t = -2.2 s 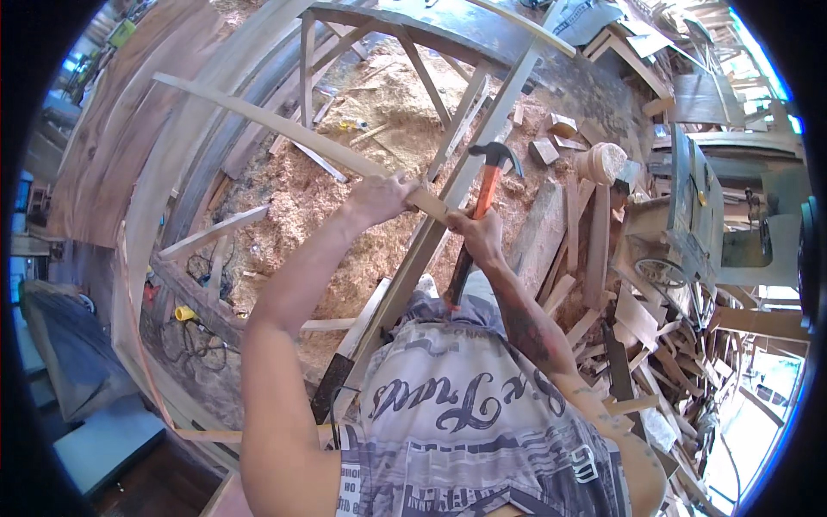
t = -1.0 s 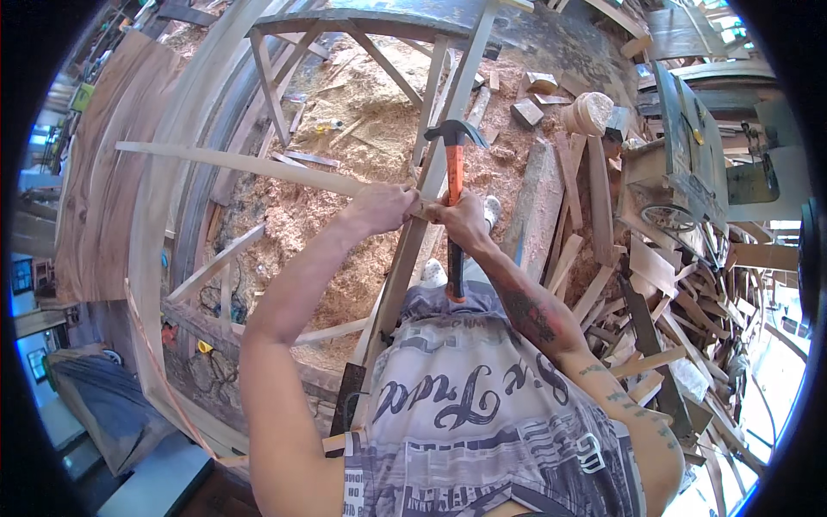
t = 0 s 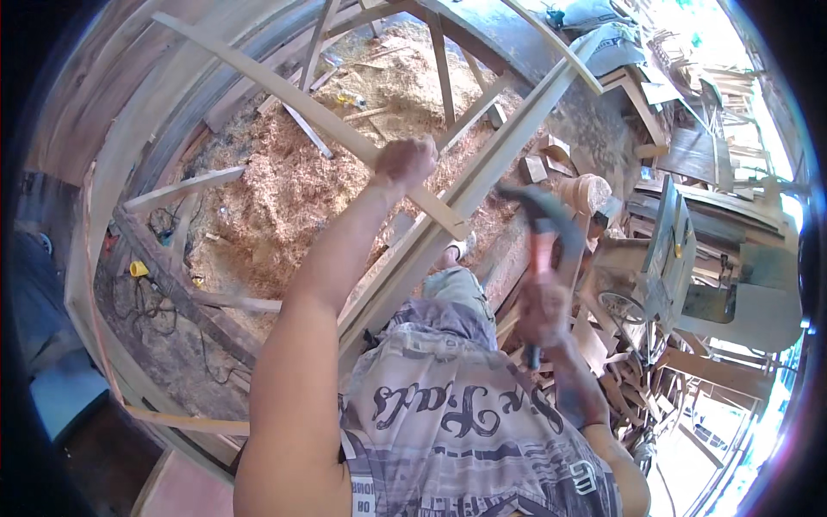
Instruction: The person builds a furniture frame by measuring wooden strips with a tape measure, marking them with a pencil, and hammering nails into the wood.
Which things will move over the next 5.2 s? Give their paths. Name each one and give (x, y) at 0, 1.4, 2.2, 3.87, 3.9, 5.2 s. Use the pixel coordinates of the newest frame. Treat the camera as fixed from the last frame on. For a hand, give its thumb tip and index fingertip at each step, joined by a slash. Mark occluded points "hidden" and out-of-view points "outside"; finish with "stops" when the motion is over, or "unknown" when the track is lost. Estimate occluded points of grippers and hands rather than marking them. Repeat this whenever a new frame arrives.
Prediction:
claw hammer with orange and black handle: (543, 258) (493, 268) (730, 374) (599, 243) (600, 239) (629, 89)
left hand: (431, 150)/(424, 156) (430, 148)/(420, 149) (426, 145)/(418, 148) (582, 218)/(569, 232) (585, 213)/(571, 228) (606, 101)/(613, 114)
right hand: (531, 277)/(523, 289) (535, 278)/(528, 298) (667, 356)/(607, 326) (579, 250)/(584, 253) (582, 247)/(587, 249) (623, 97)/(626, 98)

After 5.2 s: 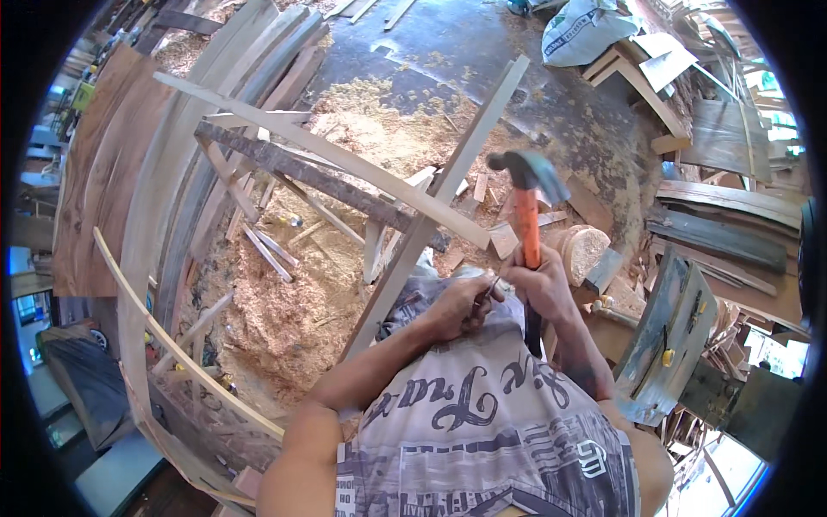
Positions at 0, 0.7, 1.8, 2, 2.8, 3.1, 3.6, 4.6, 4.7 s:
claw hammer with orange and black handle: (530, 239) (521, 226) (535, 158) (531, 138) (529, 110) stops
long thin pale wooden strip: (329, 151) (332, 151) (340, 127) (344, 83) (356, 79) (357, 74) (357, 73) (353, 75) (357, 67)
left hand: (488, 269)/(494, 298) (334, 175)/(351, 184) (348, 109)/(347, 118) (363, 68)/(359, 78) (358, 50)/(356, 55) stops
right hand: (507, 270)/(516, 269) (497, 225)/(499, 234) (512, 156)/(513, 159) (506, 141)/(508, 144) (503, 106)/(508, 111) (505, 105)/(508, 108) (506, 105)/(507, 112) stops

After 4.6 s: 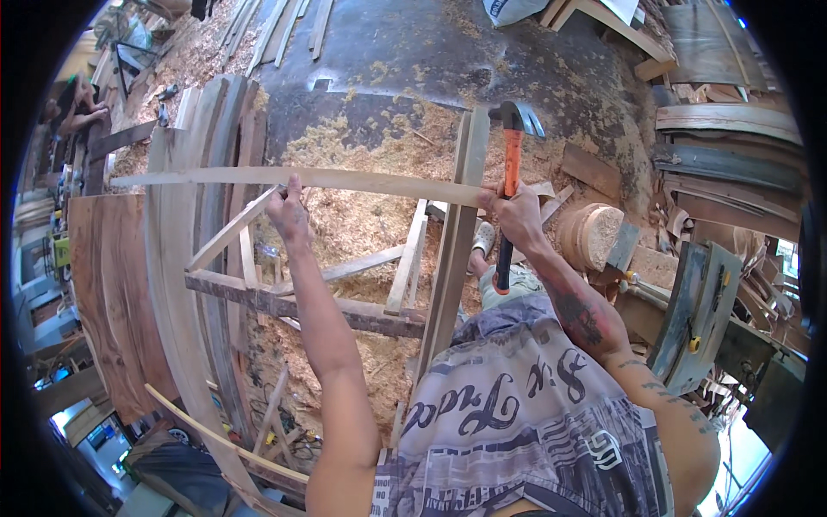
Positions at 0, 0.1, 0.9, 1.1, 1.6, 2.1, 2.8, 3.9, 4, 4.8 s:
claw hammer with orange and black handle: (510, 185) (508, 186) (564, 222) (576, 240) (532, 244) (567, 244) (542, 244) (534, 262) (612, 242) (686, 359)
long thin pale wooden strip: (304, 177) (302, 179) (299, 167) (299, 167) (299, 167) (299, 167) (291, 158) (287, 168) (287, 171) (289, 178)
left hand: (293, 178)/(299, 188) (289, 185)/(296, 193) (470, 180)/(469, 174) (469, 183)/(469, 177) (467, 188)/(470, 182) (453, 184)/(461, 171) (407, 128)/(408, 123) (398, 132)/(396, 122) stops
right hand: (482, 194)/(490, 198) (481, 196)/(488, 200) (553, 218)/(549, 232) (586, 237)/(563, 249) (542, 253)/(527, 263) (566, 256)/(552, 270) (546, 242)/(541, 262) (580, 250)/(571, 266) (659, 253)/(619, 256) (638, 327)/(590, 293)

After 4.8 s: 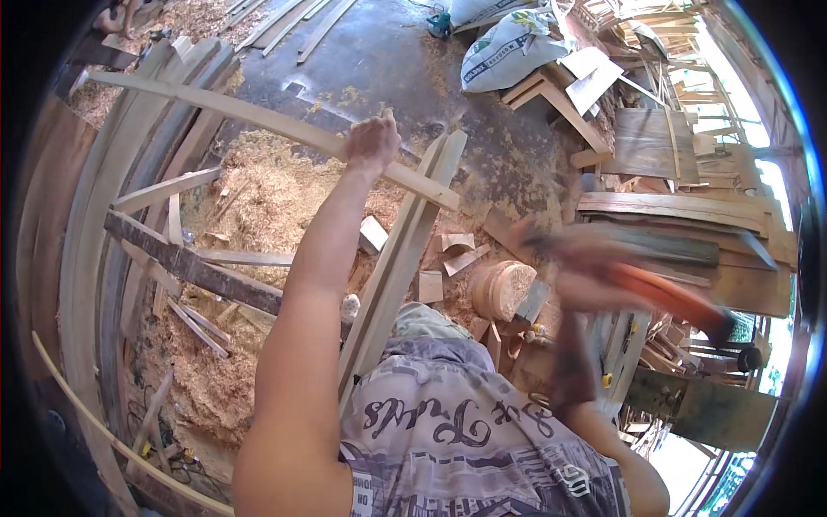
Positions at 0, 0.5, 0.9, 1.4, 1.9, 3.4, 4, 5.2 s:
claw hammer with orange and black handle: (646, 284) (523, 310) (591, 294) (471, 244) (570, 380) outside outside outside
long thin pale wooden strip: (280, 124) (279, 130) (297, 121) (272, 125) (288, 129) (239, 94) stops
yellow tape measure: (606, 380) (606, 380) (606, 380) (606, 380) (606, 380) outside outside outside
left hand: (386, 128)/(383, 120) (378, 132)/(370, 126) (407, 135)/(405, 129) (387, 120)/(388, 112) (309, 98)/(320, 88) outside outside outside
right hand: (605, 260)/(557, 251) (520, 320)/(502, 338) (584, 311)/(557, 310) (471, 242)/(463, 266) (555, 388)/(551, 392) outside/(355, 513) outside outside

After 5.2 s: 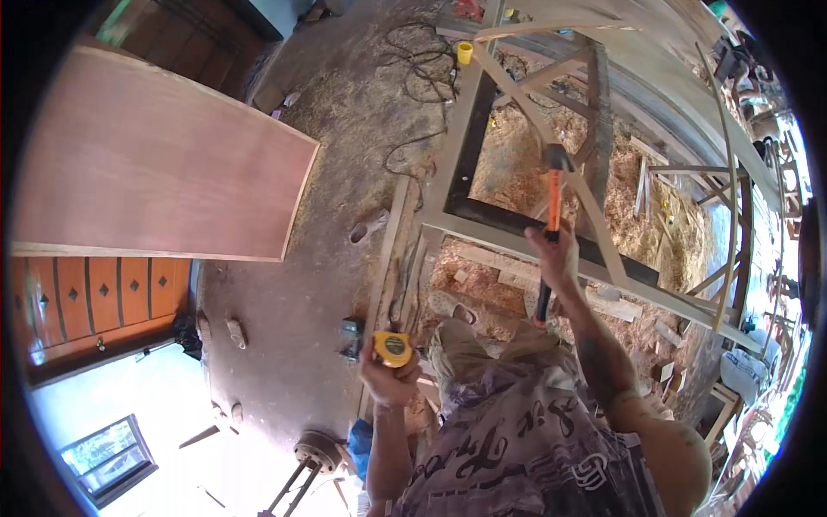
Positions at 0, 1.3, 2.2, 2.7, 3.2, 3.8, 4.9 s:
claw hammer with orange and black handle: (553, 222) (516, 194) (513, 89) (499, 74) (506, 61) (507, 38) (507, 38)
yellow tape measure: (393, 348) (289, 85) (331, 24) outside outside outside outside
left hand: (367, 334)/(398, 326) (289, 73)/(298, 75) (339, 18)/(341, 25) outside outside outside outside
right hand: (530, 230)/(543, 231) (491, 195)/(504, 206) (494, 86)/(507, 99) (484, 77)/(495, 87) (492, 58)/(514, 71) (441, 44)/(461, 43) (406, 27)/(411, 33)

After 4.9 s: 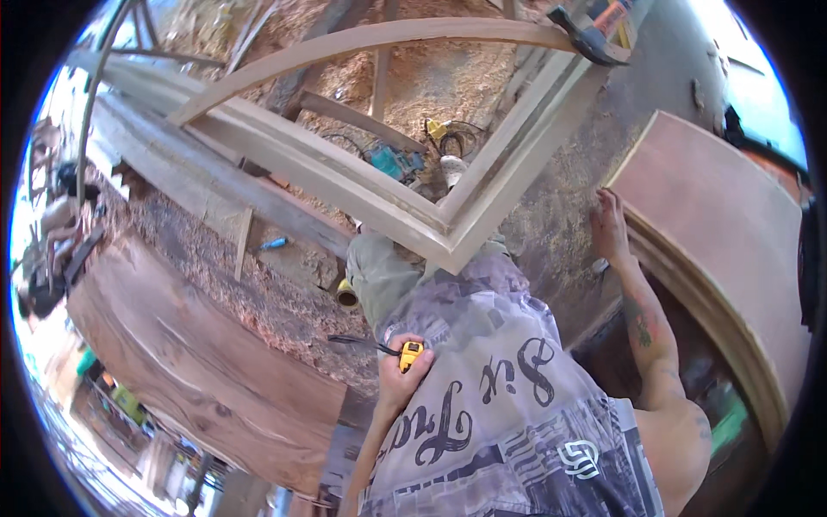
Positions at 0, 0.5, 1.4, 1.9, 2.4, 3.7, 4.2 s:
yellow tape measure: (411, 355) (310, 327) (293, 293) (161, 256) (135, 276) (111, 181) (104, 123)
left hand: (430, 352)/(420, 340) (323, 328)/(323, 321) (316, 291)/(305, 279) (185, 246)/(202, 251) (175, 277)/(185, 267) (112, 163)/(117, 175) (101, 121)/(108, 126)
right hand: (597, 210)/(603, 192) (481, 326)/(493, 314) (316, 273)/(334, 241) outside unknown

